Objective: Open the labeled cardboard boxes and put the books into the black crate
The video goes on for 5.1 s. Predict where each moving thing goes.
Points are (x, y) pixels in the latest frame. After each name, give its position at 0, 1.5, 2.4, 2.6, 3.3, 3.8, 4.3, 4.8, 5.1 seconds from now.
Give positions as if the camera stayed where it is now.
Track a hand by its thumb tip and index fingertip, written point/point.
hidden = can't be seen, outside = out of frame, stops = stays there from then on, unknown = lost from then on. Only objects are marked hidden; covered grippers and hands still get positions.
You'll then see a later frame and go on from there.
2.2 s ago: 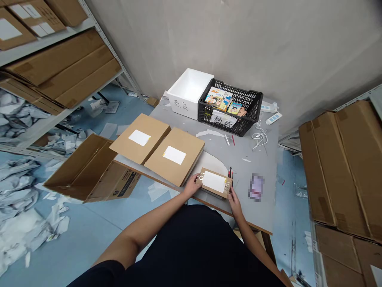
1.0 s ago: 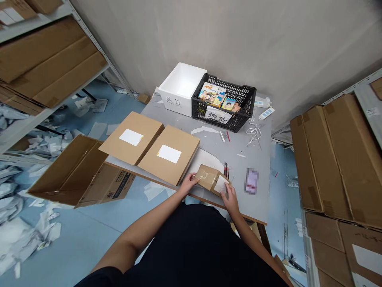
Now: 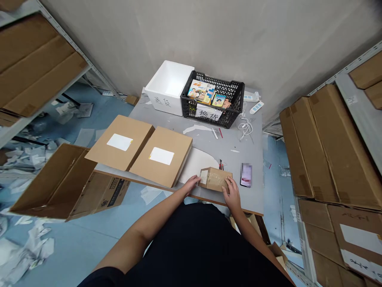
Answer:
small taped cardboard box with white label: (215, 179) (203, 181) (209, 180) (209, 180) (209, 180) (210, 180) (210, 181) (208, 180) (206, 180)
red and black utility knife: (221, 166) (222, 169) (229, 176) (228, 175) (229, 180) (229, 176) (232, 176) (217, 179) (211, 179)
left hand: (201, 178)/(200, 178) (194, 184)/(189, 176) (200, 183)/(195, 176) (200, 183)/(195, 176) (201, 184)/(195, 177) (201, 185)/(195, 176) (198, 186)/(193, 179) (201, 195)/(204, 187) (200, 195)/(203, 187)
right hand: (224, 187)/(224, 178) (221, 176)/(223, 172) (227, 182)/(228, 180) (226, 181)/(228, 176) (239, 179)/(245, 176) (229, 182)/(231, 178) (230, 181)/(231, 180) (220, 185)/(216, 176) (213, 184)/(205, 178)

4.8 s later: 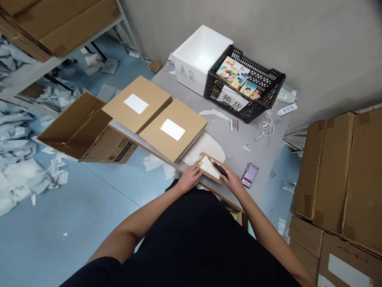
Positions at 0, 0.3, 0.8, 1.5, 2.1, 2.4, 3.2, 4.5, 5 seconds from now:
red and black utility knife: (220, 169) (213, 167) (212, 167) (216, 171) (232, 181) (233, 182) (243, 192) (231, 187) (231, 188)
left hand: (200, 179)/(205, 172) (198, 179)/(204, 172) (198, 178)/(203, 172) (199, 176)/(203, 172) (202, 177)/(204, 172) (204, 174)/(207, 171) (206, 175)/(210, 169) (205, 176)/(217, 163) (207, 177)/(216, 163)
right hand: (222, 176)/(219, 166) (215, 173)/(208, 164) (217, 174)/(208, 165) (227, 178)/(214, 169) (244, 190)/(229, 179) (246, 191)/(231, 180) (247, 203)/(246, 190) (232, 196)/(234, 185) (230, 195)/(233, 185)

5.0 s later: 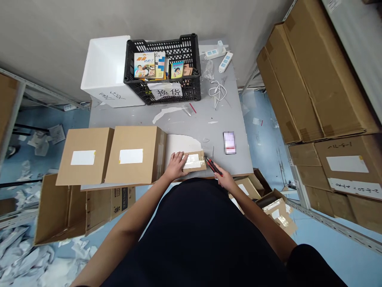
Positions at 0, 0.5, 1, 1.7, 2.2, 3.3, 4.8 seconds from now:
small taped cardboard box with white label: (191, 162) (191, 162) (191, 162) (190, 162) (190, 163) (181, 159) (192, 162)
red and black utility knife: (214, 167) (214, 168) (217, 166) (214, 172) (218, 178) (193, 143) (212, 150)
left hand: (188, 172)/(188, 155) (189, 172)/(188, 155) (188, 172)/(188, 155) (188, 172)/(188, 155) (188, 172)/(188, 155) (177, 165)/(172, 156) (185, 174)/(175, 157)
right hand: (214, 174)/(214, 163) (215, 175)/(215, 164) (220, 174)/(216, 162) (217, 179)/(216, 168) (220, 185)/(218, 173) (192, 148)/(192, 146) (211, 155)/(212, 152)

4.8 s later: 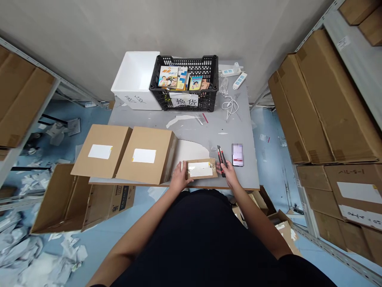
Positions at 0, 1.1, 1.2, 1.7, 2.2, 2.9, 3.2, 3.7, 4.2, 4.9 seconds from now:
red and black utility knife: (222, 159) (225, 173) (225, 173) (227, 174) (227, 176) (226, 181) (226, 182) (229, 187) (229, 180) (228, 180)
left hand: (192, 180)/(186, 162) (202, 180)/(203, 163) stops
right hand: (221, 164)/(222, 161) (227, 181)/(226, 170) (227, 180)/(226, 170) (228, 180)/(225, 170) (229, 183)/(227, 172) (229, 188)/(226, 177) (230, 190)/(227, 179) (231, 194)/(228, 183) (232, 186)/(230, 176) (229, 187)/(227, 176)

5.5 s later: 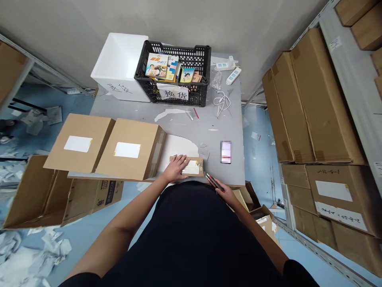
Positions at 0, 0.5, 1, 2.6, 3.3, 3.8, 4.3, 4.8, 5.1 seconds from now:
small taped cardboard box with white label: (187, 167) (188, 167) (187, 167) (183, 156) (182, 162) stops
red and black utility knife: (214, 183) (212, 169) (210, 157) (206, 154) (209, 159) (191, 161) (180, 161) (181, 162) (186, 162)
left hand: (188, 178)/(190, 161) (183, 166)/(179, 153) (167, 158)/(173, 161) (169, 160)/(168, 155) (170, 168)/(167, 163) (170, 170)/(168, 166) stops

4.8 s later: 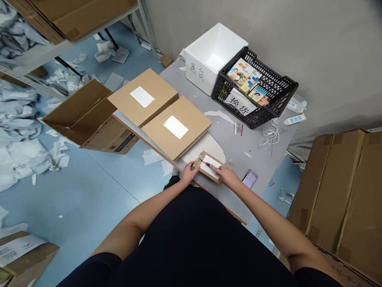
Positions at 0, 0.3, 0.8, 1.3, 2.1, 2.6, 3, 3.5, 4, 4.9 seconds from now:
red and black utility knife: (213, 167) (218, 170) (231, 181) (241, 193) (233, 188) (232, 189) (231, 186) (228, 184) (226, 184) (224, 190)
left hand: (199, 166)/(197, 163) (199, 166)/(196, 162) (198, 166)/(196, 162) (199, 166)/(196, 161) (203, 176)/(218, 163) stops
right hand: (219, 174)/(210, 165) (228, 178)/(217, 169) (241, 189)/(230, 179) (248, 201)/(239, 190) (231, 194)/(234, 186) (230, 196)/(233, 187) (229, 195)/(233, 185) (224, 193)/(229, 183) (221, 195)/(228, 185) (220, 202)/(225, 191)

